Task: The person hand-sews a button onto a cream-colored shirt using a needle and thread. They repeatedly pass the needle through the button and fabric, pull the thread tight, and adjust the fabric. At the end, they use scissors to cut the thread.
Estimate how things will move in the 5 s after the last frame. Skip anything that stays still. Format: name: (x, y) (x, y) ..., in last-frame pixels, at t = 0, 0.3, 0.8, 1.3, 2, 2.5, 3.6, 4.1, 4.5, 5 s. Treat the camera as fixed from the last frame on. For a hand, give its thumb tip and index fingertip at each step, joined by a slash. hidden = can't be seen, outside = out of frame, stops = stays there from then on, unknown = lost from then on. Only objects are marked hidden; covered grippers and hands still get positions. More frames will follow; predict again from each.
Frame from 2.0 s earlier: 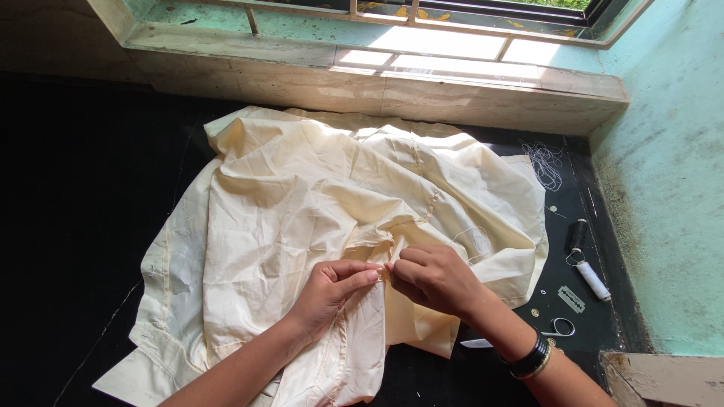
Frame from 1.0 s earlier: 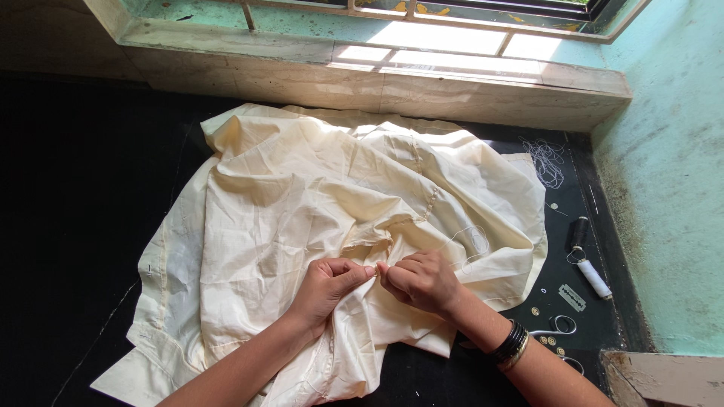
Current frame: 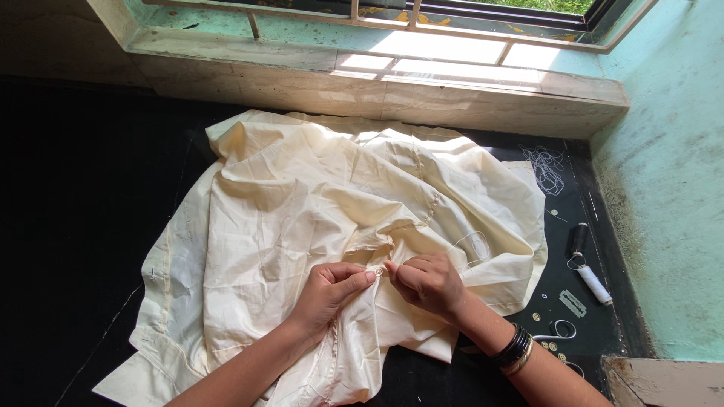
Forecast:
sewing needle with white thread: (382, 267) (382, 267) (381, 270) (413, 231) (390, 278) (383, 272) (417, 276) (388, 277) (381, 275) (377, 272)
right hand: (385, 267)/(414, 284) (385, 268)/(414, 284) (386, 268)/(414, 284) (413, 244)/(409, 224) (399, 288)/(399, 280) (411, 288)/(394, 268) (426, 279)/(423, 272) (399, 289)/(405, 283) (400, 293)/(394, 279) (402, 301)/(385, 271)

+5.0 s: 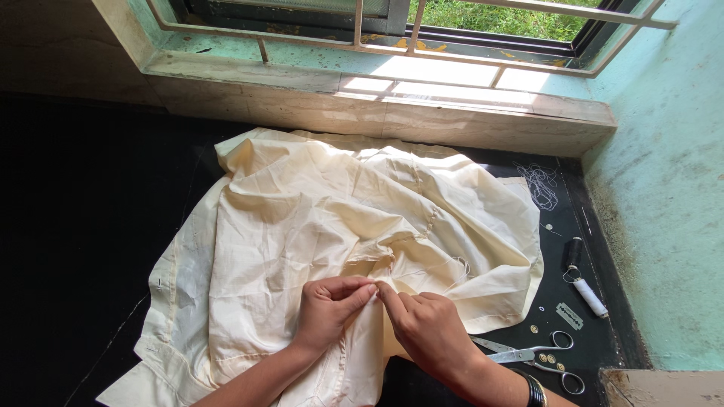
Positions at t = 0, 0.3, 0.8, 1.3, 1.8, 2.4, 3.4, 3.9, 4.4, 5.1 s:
sewing needle with white thread: (377, 286) (381, 283) (378, 288) (383, 296) (382, 306) (470, 216) (497, 213) (407, 272) (404, 265) (400, 255)
left hand: (370, 291)/(373, 283) (366, 286)/(369, 279) (367, 287)/(370, 274) (376, 304)/(379, 286) (385, 323)/(394, 313) (379, 308)/(387, 294) (379, 317)/(391, 308) (381, 321)/(395, 312) (381, 308)/(387, 298) (371, 287)/(382, 285)
right hand: (401, 315)/(385, 285) (387, 303)/(397, 294) (389, 311)/(395, 303) (383, 317)/(391, 297) (384, 302)/(386, 297) (479, 215)/(474, 216) (487, 215)/(492, 205) (409, 277)/(409, 274) (409, 277)/(397, 258) (404, 255)/(413, 272)

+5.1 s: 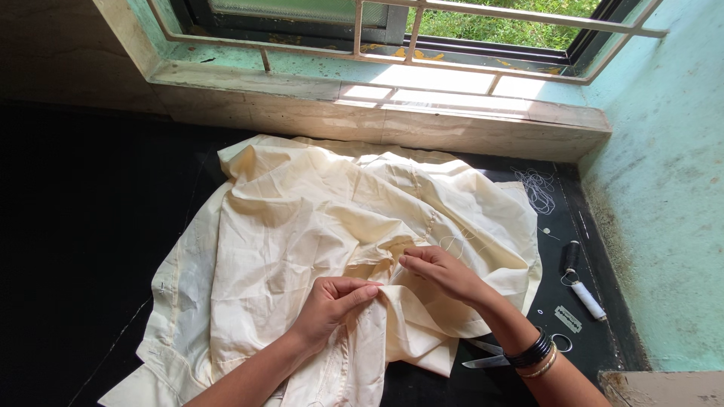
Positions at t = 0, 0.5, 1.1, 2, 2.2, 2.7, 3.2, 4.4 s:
sewing needle with white thread: (399, 260) (376, 278) (378, 280) (399, 255) (393, 264) (379, 287) stops
small cream button: (378, 291) (376, 292) (376, 296) (383, 307) (384, 306) (379, 298) (373, 299) (374, 301)
left hand: (371, 291)/(381, 290) (370, 292)/(377, 298) (375, 291)/(381, 297) (378, 310)/(380, 276) (379, 306)/(378, 291) (372, 299)/(376, 290) stops
right hand: (403, 260)/(412, 276) (378, 277)/(391, 283) (384, 284)/(390, 280) (406, 265)/(396, 253) (403, 272)/(386, 264) (390, 284)/(383, 285) (388, 293)/(380, 293) (390, 299)/(377, 297)

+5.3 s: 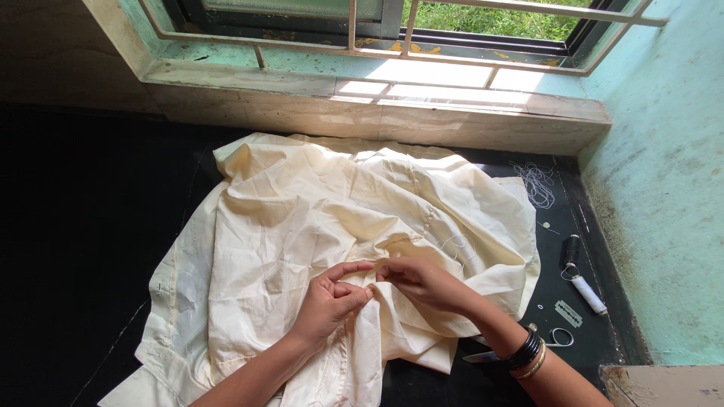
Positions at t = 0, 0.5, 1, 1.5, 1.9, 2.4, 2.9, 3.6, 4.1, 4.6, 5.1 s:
sewing needle with white thread: (376, 278) (376, 274) (368, 285) (365, 286) (364, 284) (362, 282) (446, 223) (392, 277) (472, 208) (408, 265) (420, 250)
small cream button: (372, 293) (370, 288) hidden hidden hidden hidden (366, 278) (370, 281) stops
left hand: (368, 294)/(372, 268) (367, 290)/(370, 264) (363, 284)/(372, 278) (361, 286)/(369, 277) (360, 281)/(364, 264) (362, 285)/(368, 265) (361, 279)/(363, 258) (366, 284)/(366, 260) stops
right hand: (387, 282)/(380, 279) (387, 283)/(375, 275) (378, 293)/(374, 286) (377, 297)/(370, 293) (377, 309)/(378, 294) (374, 293)/(367, 285) (452, 230)/(446, 224) (389, 278)/(389, 272) (470, 210)/(468, 202) (404, 265)/(400, 261) (421, 254)/(412, 238)

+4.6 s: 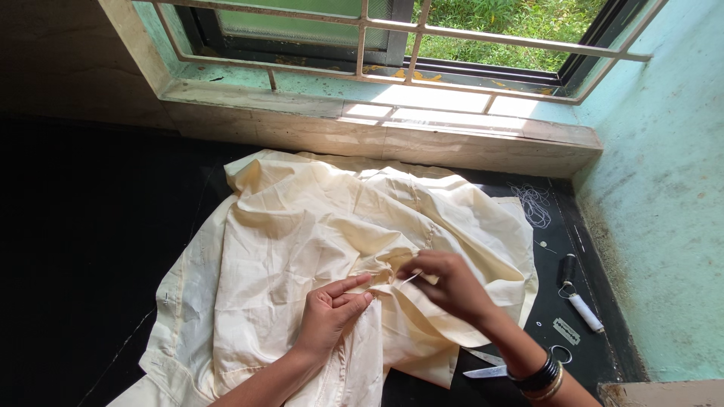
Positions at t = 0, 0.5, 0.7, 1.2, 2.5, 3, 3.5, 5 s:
sewing needle with white thread: (408, 279) (420, 266) (398, 290) (428, 244) (385, 293) (378, 295) (377, 294) (421, 262)
left hand: (369, 299)/(370, 276) (369, 298)/(370, 277) (368, 299)/(369, 278) (371, 303)/(372, 280) (365, 300)/(369, 296) (365, 301)/(368, 293) (367, 299)/(368, 285) (380, 328)/(397, 317)
right hand: (405, 279)/(401, 275) (421, 270)/(413, 254) (392, 291)/(386, 283) (431, 251)/(426, 241) (402, 308)/(399, 299) (395, 318)/(389, 306) (383, 308)/(388, 301) (433, 259)/(429, 260)

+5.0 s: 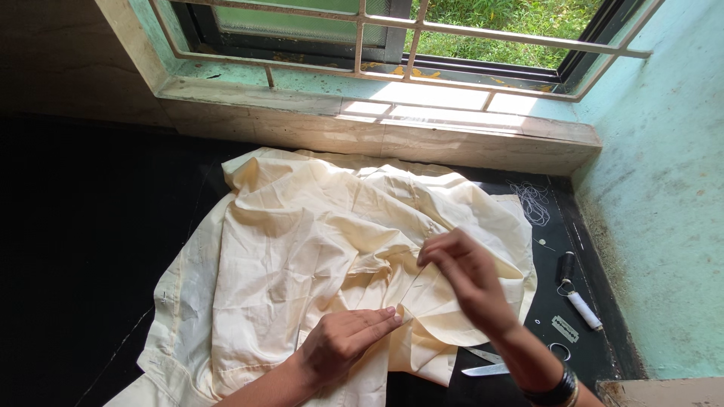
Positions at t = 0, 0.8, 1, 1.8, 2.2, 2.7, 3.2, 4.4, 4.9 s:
sewing needle with white thread: (420, 262) (399, 309) (430, 257) (433, 249) (425, 258) (415, 270) (404, 282) (380, 286) (381, 290)
left hand: (379, 329)/(396, 317) (377, 328)/(394, 315) (374, 327)/(394, 315) (374, 327)/(395, 315) (376, 328)/(394, 315) (373, 327)/(392, 316) (379, 313)/(385, 300) (369, 297)/(384, 296) (371, 297)/(384, 297)
right hand: (432, 259)/(428, 260) (402, 313)/(400, 307) (435, 268)/(429, 257) (441, 252)/(436, 246) (413, 313)/(401, 300) (451, 245)/(449, 224) (406, 281)/(416, 296) (386, 291)/(387, 283) (386, 301)/(388, 290)

